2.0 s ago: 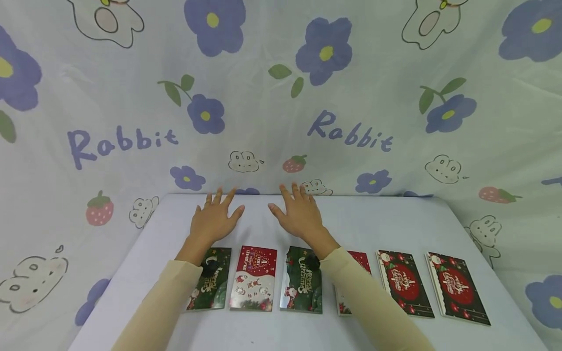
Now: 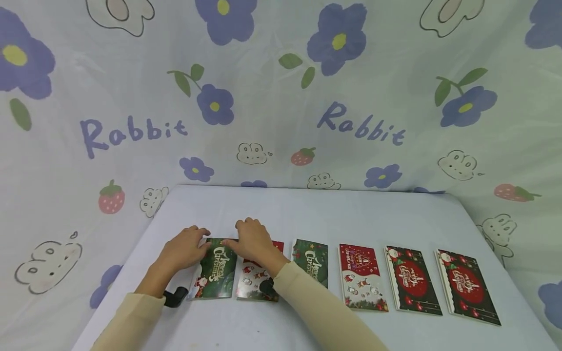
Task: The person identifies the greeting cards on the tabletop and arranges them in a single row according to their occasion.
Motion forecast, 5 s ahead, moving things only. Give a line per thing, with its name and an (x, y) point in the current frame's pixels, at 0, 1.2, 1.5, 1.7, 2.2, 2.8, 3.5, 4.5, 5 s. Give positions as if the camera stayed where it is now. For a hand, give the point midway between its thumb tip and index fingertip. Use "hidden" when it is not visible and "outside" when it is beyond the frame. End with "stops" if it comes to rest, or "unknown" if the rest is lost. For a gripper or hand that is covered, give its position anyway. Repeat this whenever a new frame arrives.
green Christmas card: (217, 268) (217, 269) (217, 269) (217, 269) (217, 267) (217, 265) (218, 256) (218, 251) (216, 240)
right hand: (219, 237) (220, 250) (220, 250) (220, 250) (220, 250) (220, 244) (221, 234) (217, 226) (212, 233)

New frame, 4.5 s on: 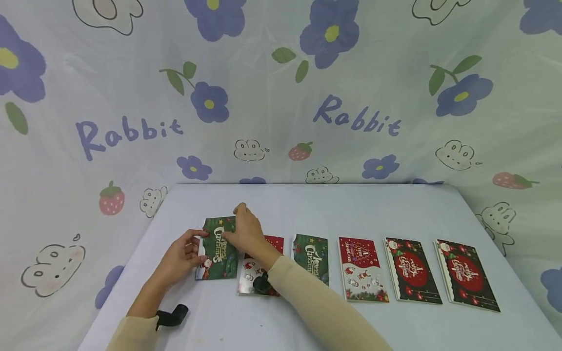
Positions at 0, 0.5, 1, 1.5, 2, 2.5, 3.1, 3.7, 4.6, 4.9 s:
green Christmas card: (218, 249) (215, 237) (217, 232) (226, 219) (239, 205) (243, 204) (245, 206) stops
left hand: (195, 248) (190, 237) (192, 233) (199, 222) (213, 207) (219, 207) (222, 210) stops
right hand: (216, 224) (211, 231) (215, 231) (226, 218) (240, 206) (244, 205) (244, 209) stops

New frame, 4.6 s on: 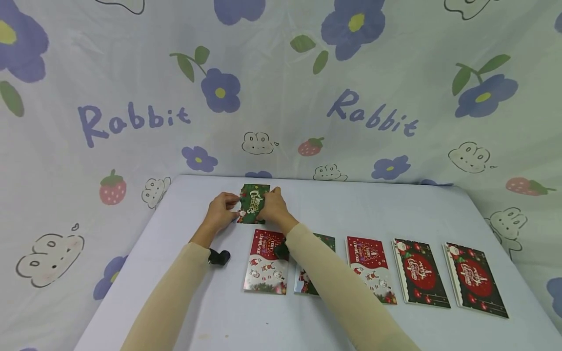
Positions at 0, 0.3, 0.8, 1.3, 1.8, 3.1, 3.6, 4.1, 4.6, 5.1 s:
left hand: (228, 206) (228, 207) (230, 202) (238, 202) (265, 211) (299, 234) (299, 241) (299, 244) (300, 242) (299, 237)
right hand: (250, 207) (250, 207) (257, 200) (266, 198) (283, 203) (318, 233) stops

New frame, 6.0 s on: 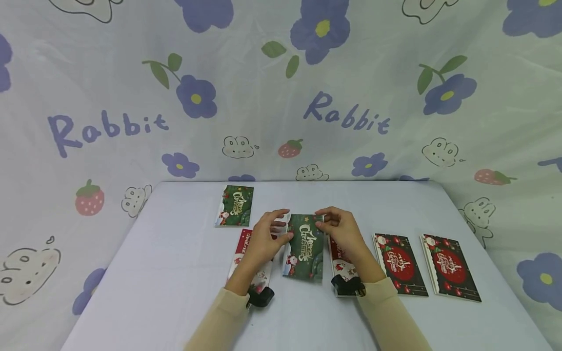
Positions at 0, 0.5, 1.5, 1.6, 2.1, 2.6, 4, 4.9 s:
green Christmas card: (304, 248) (313, 234) (299, 221) (296, 220) (294, 217) (290, 217) (267, 207) (268, 206)
left hand: (282, 224) (293, 231) (277, 221) (275, 220) (271, 219) (266, 219) (246, 207) (247, 208)
right hand: (307, 219) (321, 211) (308, 211) (305, 214) (299, 219) (294, 219) (269, 207) (270, 207)

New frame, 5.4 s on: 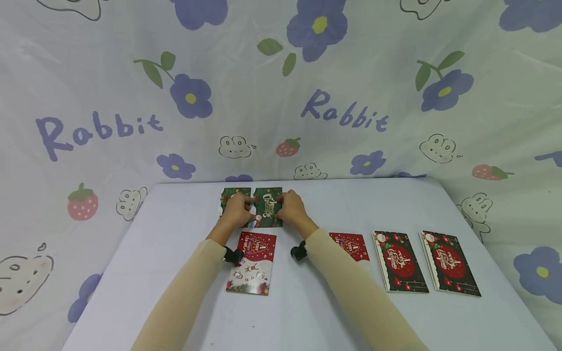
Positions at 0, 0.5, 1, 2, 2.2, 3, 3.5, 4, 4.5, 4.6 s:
left hand: (245, 210) (244, 211) (245, 209) (242, 223) (239, 230) (239, 239) (239, 239) (238, 238) stops
right hand: (267, 209) (267, 209) (265, 207) (258, 220) (255, 226) (256, 238) (258, 238) (260, 238) (261, 235) (261, 233)

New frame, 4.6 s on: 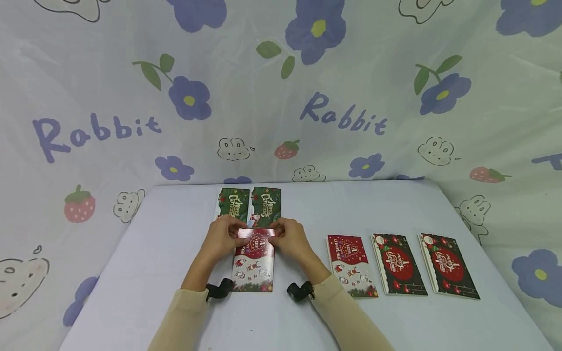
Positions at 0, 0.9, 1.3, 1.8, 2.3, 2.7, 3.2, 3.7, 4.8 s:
red and white Christmas card: (253, 259) (267, 242) (276, 234) (277, 232) (266, 220) (263, 218) (269, 220) (285, 212) (299, 206)
left hand: (237, 236) (244, 223) (253, 227) (257, 232) (245, 221) (241, 219) (245, 222) (263, 212) (279, 208)
right hand: (259, 235) (273, 217) (284, 211) (285, 209) (274, 210) (269, 217) (275, 218) (292, 211) (302, 204)

